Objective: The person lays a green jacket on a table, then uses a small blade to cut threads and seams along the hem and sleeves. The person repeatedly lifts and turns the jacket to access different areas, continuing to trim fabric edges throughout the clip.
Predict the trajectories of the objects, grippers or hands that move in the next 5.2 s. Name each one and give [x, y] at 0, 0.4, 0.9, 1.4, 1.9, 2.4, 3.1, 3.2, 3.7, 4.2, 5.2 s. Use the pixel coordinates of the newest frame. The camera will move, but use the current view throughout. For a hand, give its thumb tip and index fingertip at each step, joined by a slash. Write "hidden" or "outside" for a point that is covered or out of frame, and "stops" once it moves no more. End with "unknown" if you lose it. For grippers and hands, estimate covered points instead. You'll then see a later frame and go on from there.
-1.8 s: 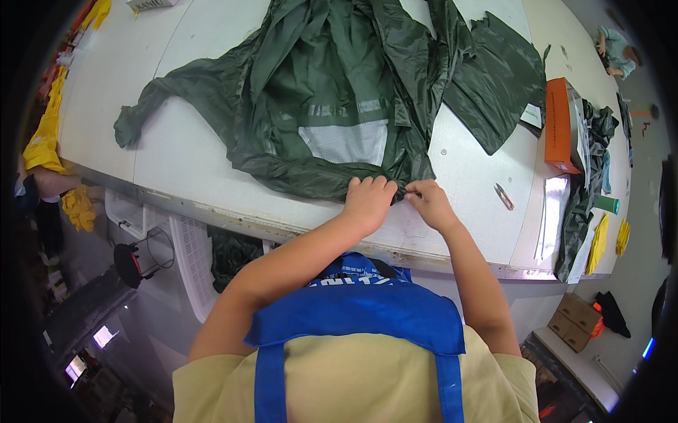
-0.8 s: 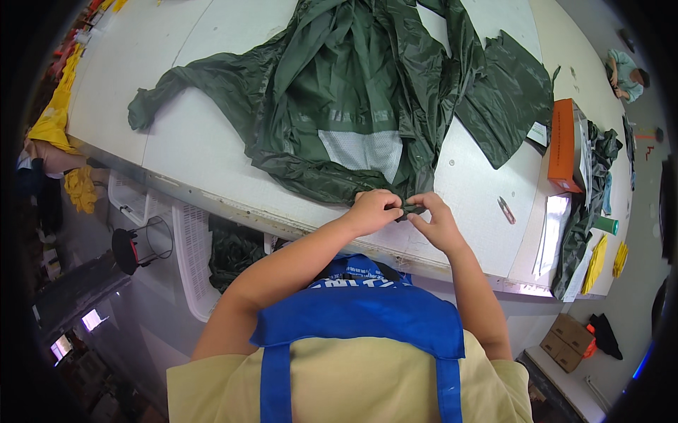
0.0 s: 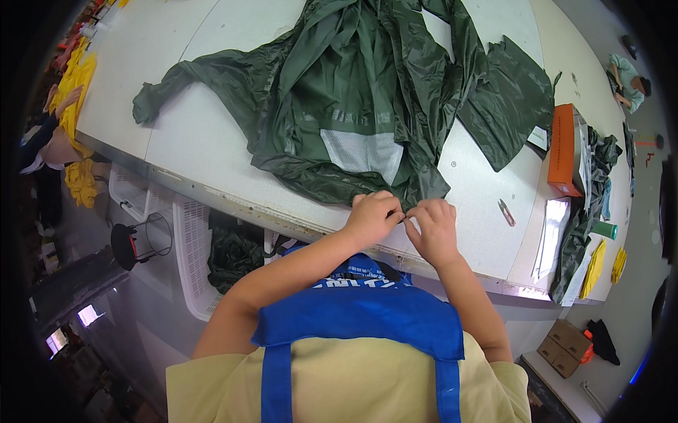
dark green rain jacket: [352, 100] [351, 101] [360, 106] [358, 110] [361, 112] [358, 121] [354, 127] [355, 125] [364, 102] [372, 96] [373, 95]
small red-handled thread snips: [506, 213] [506, 213] [506, 213] [504, 210] [417, 184] [401, 176] [413, 153] [417, 148] [422, 145] [438, 160] [428, 142]
left hand: [401, 216]/[395, 214] [395, 213]/[392, 211] [309, 164]/[306, 161] [332, 216]/[325, 209] [374, 193]/[376, 196] [351, 206]/[351, 208] [367, 191]/[367, 189] [368, 189]/[369, 189] [376, 181]/[374, 181] [401, 174]/[400, 174] [409, 182]/[408, 179]
right hand: [412, 218]/[414, 213] [411, 220]/[414, 218] [454, 211]/[458, 207] [505, 218]/[511, 206] [416, 191]/[409, 180] [393, 187]/[396, 166] [389, 164]/[390, 154] [395, 156]/[394, 148] [419, 148]/[401, 143] [439, 164]/[443, 144] [418, 148]/[421, 138]

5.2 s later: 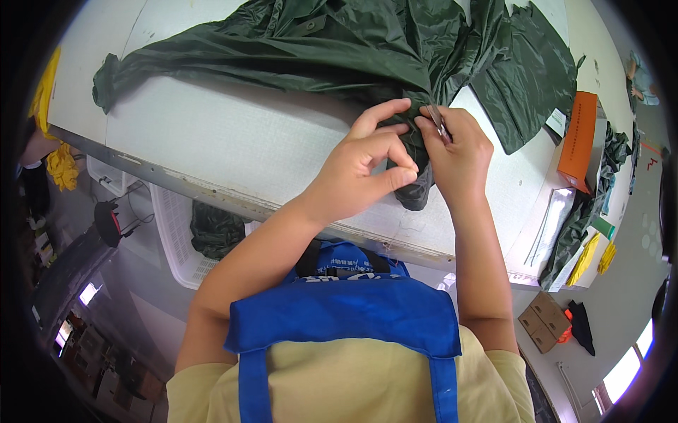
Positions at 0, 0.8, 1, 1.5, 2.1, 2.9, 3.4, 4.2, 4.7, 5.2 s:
dark green rain jacket: [366, 48] [367, 60] [370, 59] [367, 72] [361, 73] [363, 75] [361, 73] [359, 61] [328, 25] [318, 3]
small red-handled thread snips: [441, 125] [441, 139] [430, 166] [412, 160] [420, 152] [406, 147] [401, 144] [428, 140] [438, 85] [358, 62]
left hand: [409, 178]/[407, 173] [397, 154]/[398, 149] [396, 148]/[404, 150] [371, 148]/[374, 150] [375, 151]/[382, 154] [370, 143]/[377, 141] [375, 155]/[377, 152] [375, 171]/[375, 173] [276, 103]/[254, 72] [295, 73]/[289, 61]
right hand: [423, 125]/[430, 113] [413, 145]/[416, 147] [402, 161]/[406, 155] [399, 160]/[396, 138] [392, 161]/[393, 159] [412, 160]/[416, 148] [409, 157]/[414, 145] [416, 145]/[429, 131] [426, 94]/[434, 76] [345, 73]/[362, 55]

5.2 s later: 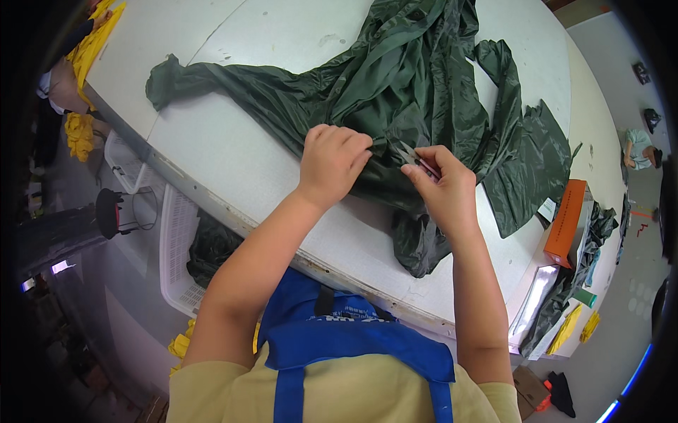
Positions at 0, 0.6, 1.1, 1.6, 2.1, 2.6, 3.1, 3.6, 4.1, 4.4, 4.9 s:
dark green rain jacket: [400, 106] [396, 104] [397, 106] [398, 119] [392, 127] [387, 129] [396, 123] [329, 117] [317, 124] [345, 145] [369, 172]
small red-handled thread snips: [417, 161] [408, 157] [425, 178] [405, 198] [400, 213] [412, 206] [455, 244] [360, 174] [373, 222] [381, 257] [394, 321]
left hand: [366, 154]/[366, 144] [367, 166]/[374, 163] [365, 187]/[373, 178] [376, 187]/[376, 185] [370, 194]/[368, 195] [363, 195]/[364, 197] [185, 105]/[178, 91] [219, 154]/[225, 130] [264, 233]/[245, 190] [266, 246]/[280, 252] [319, 275]/[340, 274]
right hand: [408, 168]/[420, 155] [404, 165]/[416, 154] [415, 188]/[422, 177] [397, 209]/[408, 194] [399, 228]/[414, 213] [412, 218]/[426, 208] [435, 242]/[448, 231] [331, 181]/[334, 164] [390, 170]/[369, 183] [447, 185]/[428, 175] [351, 288]/[366, 287]

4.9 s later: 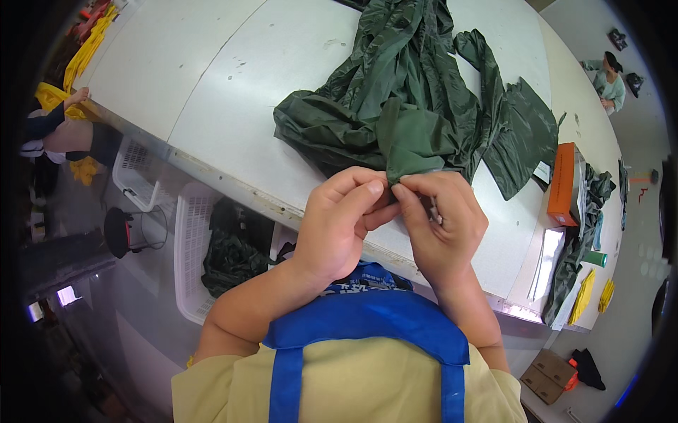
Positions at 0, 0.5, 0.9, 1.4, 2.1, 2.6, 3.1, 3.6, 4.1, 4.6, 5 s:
dark green rain jacket: [400, 95] [400, 96] [409, 99] [418, 100] [412, 95] [412, 90] [407, 96] [393, 86] [387, 104] [378, 98] [370, 91]
small red-handled thread snips: [435, 214] [456, 183] [424, 206] [427, 205] [426, 199] hidden hidden hidden hidden [351, 125] [373, 102]
left hand: [371, 183]/[386, 181] [373, 170]/[377, 170] [372, 176]/[382, 172] [385, 181]/[387, 180] [382, 178]/[387, 175] [373, 174]/[381, 170] [391, 227]/[387, 207] [308, 187]/[313, 162] [312, 147]/[314, 142] [335, 176]/[314, 141] [323, 150]/[289, 131]
right hand: [396, 195]/[409, 183] [441, 190]/[442, 169] [405, 217]/[433, 201] [406, 214]/[432, 200] [405, 209]/[431, 197] [469, 198]/[469, 188] [444, 206]/[439, 171] [373, 265]/[396, 266] [416, 263]/[403, 240] [329, 131]/[336, 119] [349, 115]/[355, 122]

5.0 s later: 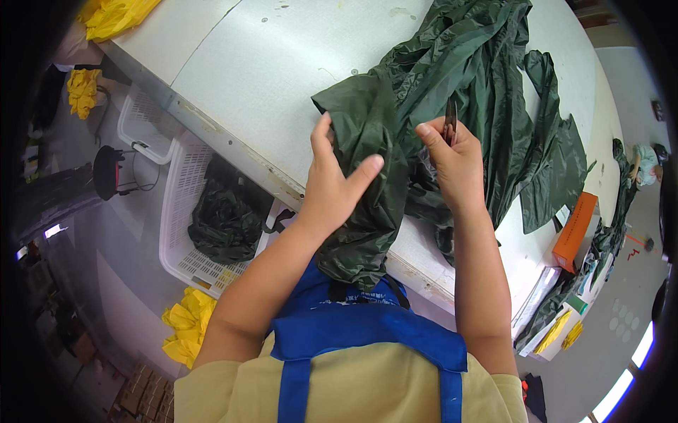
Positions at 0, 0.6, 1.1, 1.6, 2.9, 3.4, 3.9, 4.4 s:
dark green rain jacket: [450, 106] [452, 107] [456, 106] [460, 105] [450, 127] [450, 126] [451, 119] [447, 120]
small red-handled thread snips: [450, 122] [426, 150] [431, 148] [465, 127] [419, 192] [421, 184] [402, 190] [408, 155]
left hand: [376, 161]/[334, 120] [383, 170]/[388, 154] [389, 178]/[393, 163] [386, 195]/[393, 174] [330, 245]/[344, 227] [330, 244]/[343, 229] [320, 243]/[335, 226] [299, 185]/[263, 147]
right hand: [418, 128]/[420, 136] [414, 157]/[423, 144] [421, 156]/[432, 142] [453, 135]/[453, 125] [411, 203]/[423, 184] [415, 194]/[425, 173] [411, 188]/[398, 176] [384, 162]/[388, 161]

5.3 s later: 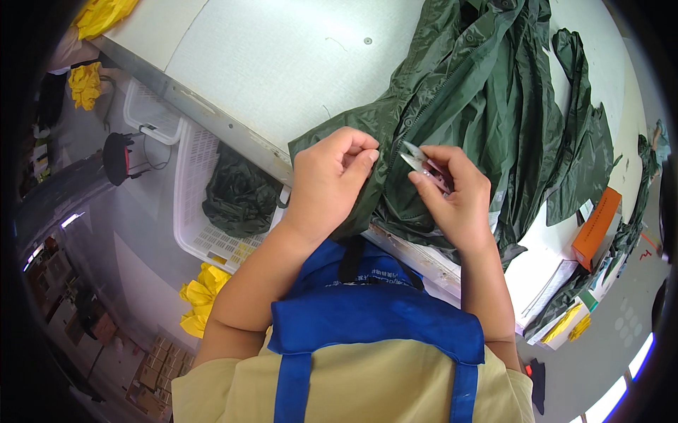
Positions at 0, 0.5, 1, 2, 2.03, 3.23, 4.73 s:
small red-handled thread snips: [426, 167] [394, 164] [433, 157] [449, 159] [453, 158] [393, 168] [394, 177]
left hand: [373, 157]/[372, 146] [367, 160]/[361, 154] [382, 176]/[371, 157] [394, 192]/[386, 175] [392, 192]/[385, 175] [358, 160]/[358, 163] [361, 167]/[360, 168]
right hand: [417, 175]/[428, 152] [408, 179]/[409, 160] [404, 167]/[425, 154] [430, 170]/[433, 181] [434, 169]/[436, 179] [396, 180]/[400, 157] [397, 192]/[404, 169]

